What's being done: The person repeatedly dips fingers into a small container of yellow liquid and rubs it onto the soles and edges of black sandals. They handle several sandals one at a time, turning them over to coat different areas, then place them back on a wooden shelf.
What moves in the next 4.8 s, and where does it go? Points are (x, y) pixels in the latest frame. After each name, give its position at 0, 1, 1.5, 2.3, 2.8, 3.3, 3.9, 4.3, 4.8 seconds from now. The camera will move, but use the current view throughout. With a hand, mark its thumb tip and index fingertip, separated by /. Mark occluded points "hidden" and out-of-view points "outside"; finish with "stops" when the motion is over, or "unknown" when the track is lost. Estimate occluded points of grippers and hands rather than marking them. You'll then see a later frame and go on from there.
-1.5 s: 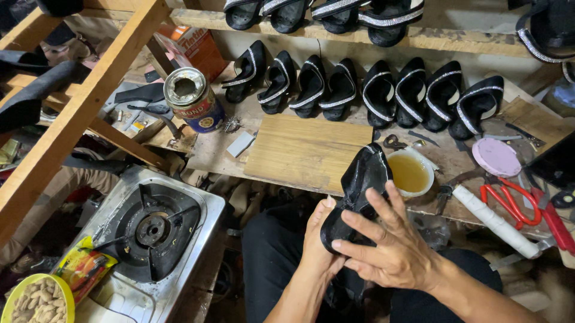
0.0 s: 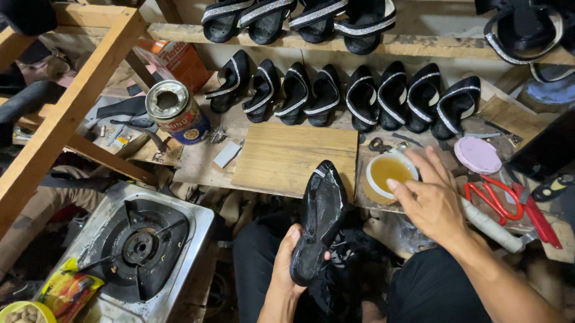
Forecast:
black slingback sandal with rhinestone strap: (320, 221) (345, 241) (343, 241) (342, 235) (343, 230) (334, 202) (393, 132) outside (443, 3)
left hand: (296, 229)/(302, 234) (318, 255)/(317, 260) (314, 246)/(317, 255) (320, 236)/(324, 244) (316, 234)/(320, 242) (310, 217)/(318, 224) (344, 175)/(361, 156) (327, 213)/(342, 202) (325, 153)/(325, 144)
right hand: (391, 186)/(398, 189) (369, 230)/(355, 196) (356, 246)/(343, 227) (350, 251)/(347, 233) (366, 248)/(356, 226) (386, 237)/(372, 219) (445, 205)/(457, 140) (487, 44)/outside (455, 32)/outside

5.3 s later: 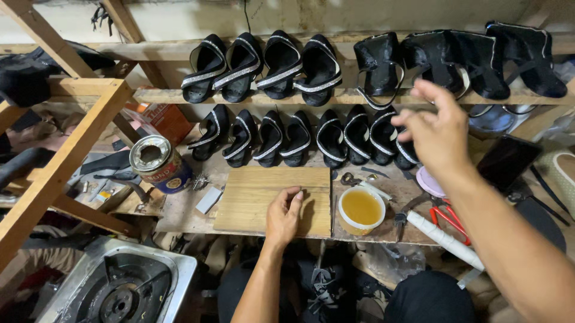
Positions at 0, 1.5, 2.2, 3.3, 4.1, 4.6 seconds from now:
black slingback sandal with rhinestone strap: (318, 69) (318, 69) (318, 69) (323, 79) (337, 204) (304, 239)
left hand: (303, 191)/(301, 186) (297, 200)/(298, 196) (297, 194)/(297, 192) (310, 138)/(318, 139) (326, 268)/(337, 255) (293, 232)/(280, 198)
right hand: (408, 116)/(416, 86) (326, 278)/(314, 274) (354, 297)/(353, 264) (380, 271)/(381, 240) (347, 232)/(367, 173) (325, 275)/(334, 220)

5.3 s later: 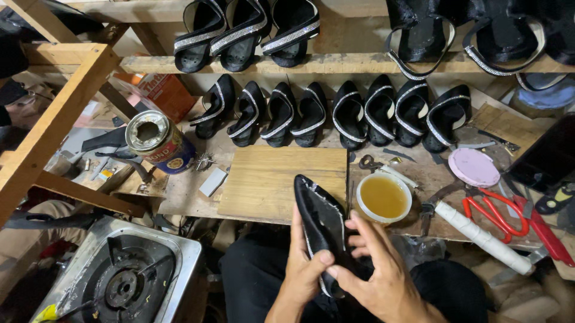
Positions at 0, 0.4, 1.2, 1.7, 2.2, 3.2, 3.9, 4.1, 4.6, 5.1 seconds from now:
black slingback sandal with rhinestone strap: (322, 233) (321, 246) (342, 259) (348, 261) (348, 267) (325, 268) (342, 270) (343, 272) stops
left hand: (329, 253)/(301, 202) (312, 244)/(301, 208) (315, 232)/(331, 209) (321, 236)/(335, 214) (322, 251)/(335, 225) (297, 254)/(318, 225) (316, 264)/(332, 223) (317, 265)/(337, 224) (328, 280)/(341, 232) (314, 271)/(334, 228)
right hand: (335, 272)/(357, 213) (377, 222)/(390, 197) (374, 280)/(359, 254) (354, 297)/(338, 275) (355, 272)/(338, 254) (392, 219)/(399, 219) (350, 287)/(333, 247) (354, 296)/(336, 276) (361, 254)/(347, 232) (352, 302)/(337, 284)

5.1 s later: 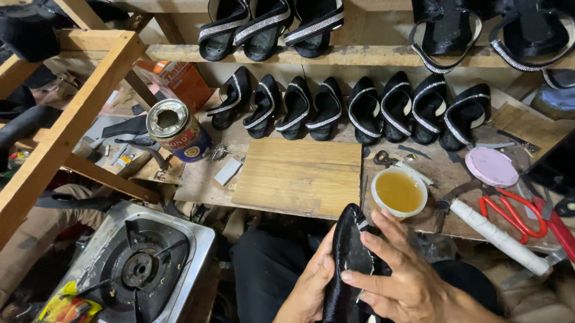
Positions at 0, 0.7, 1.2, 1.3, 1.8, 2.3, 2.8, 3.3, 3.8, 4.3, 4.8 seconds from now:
black slingback sandal with rhinestone strap: (355, 266) (341, 264) (353, 266) (352, 267) (352, 266) (354, 268) (315, 242) (331, 283) (329, 271) (330, 263) (340, 260)
left hand: (326, 260)/(346, 221) (325, 268)/(334, 216) (345, 277)/(349, 223) (344, 277)/(350, 224) (339, 275)/(352, 224) (345, 280)/(352, 227) (289, 247)/(299, 207) (275, 242)/(343, 267) (317, 263)/(322, 266) (311, 258)/(316, 268) (325, 260)/(330, 268)
right hand: (363, 292)/(348, 274) (399, 209)/(406, 215) (363, 244)/(353, 213) (361, 245)/(355, 215) (362, 253)/(351, 226) (374, 240)/(364, 218) (377, 277)/(371, 234) (400, 240)/(398, 188) (386, 222)/(394, 199) (387, 224)/(399, 197) (373, 276)/(359, 248)

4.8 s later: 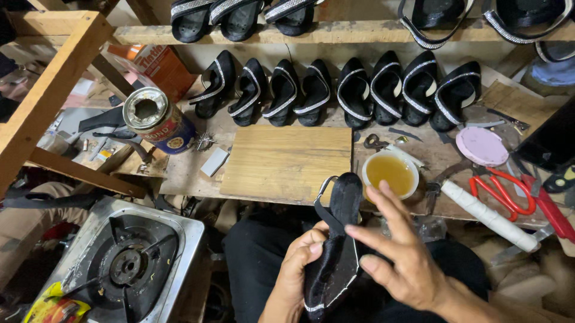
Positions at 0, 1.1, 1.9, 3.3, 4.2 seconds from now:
black slingback sandal with rhinestone strap: (332, 247) (336, 248) (321, 244) (338, 232) (332, 228)
left hand: (317, 248)/(323, 255) (322, 250)/(325, 259) (298, 238)/(306, 242) (323, 233)/(332, 223) (318, 217)/(328, 210)
right hand: (365, 261)/(351, 234) (357, 256)/(347, 238) (375, 205)/(384, 183) (357, 257)/(342, 221) (345, 261)/(333, 242)

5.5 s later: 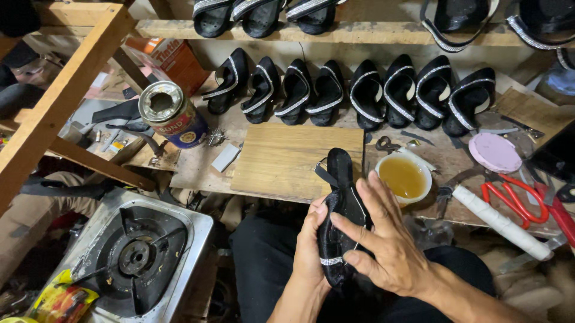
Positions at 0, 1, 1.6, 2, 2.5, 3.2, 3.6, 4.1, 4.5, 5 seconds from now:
black slingback sandal with rhinestone strap: (341, 217) (324, 217) (332, 209) (341, 212) (337, 214) (339, 217) (339, 220) (329, 235) (346, 244) (346, 244)
left hand: (321, 206)/(334, 198) (302, 203)/(330, 198) (311, 194)/(335, 191) (320, 196)/(338, 192) (316, 197)/(340, 195) (316, 200)/(333, 192) (318, 217)/(332, 203) (312, 234)/(336, 204) (327, 246)/(352, 219) (327, 250)/(353, 223)
right hand: (347, 257)/(332, 222) (381, 206)/(385, 184) (406, 221)/(396, 219) (348, 280)/(332, 246) (345, 283)/(332, 269) (355, 295)/(340, 277) (367, 247)/(363, 227) (401, 197)/(410, 190) (373, 256)/(358, 210) (369, 257)/(355, 226)

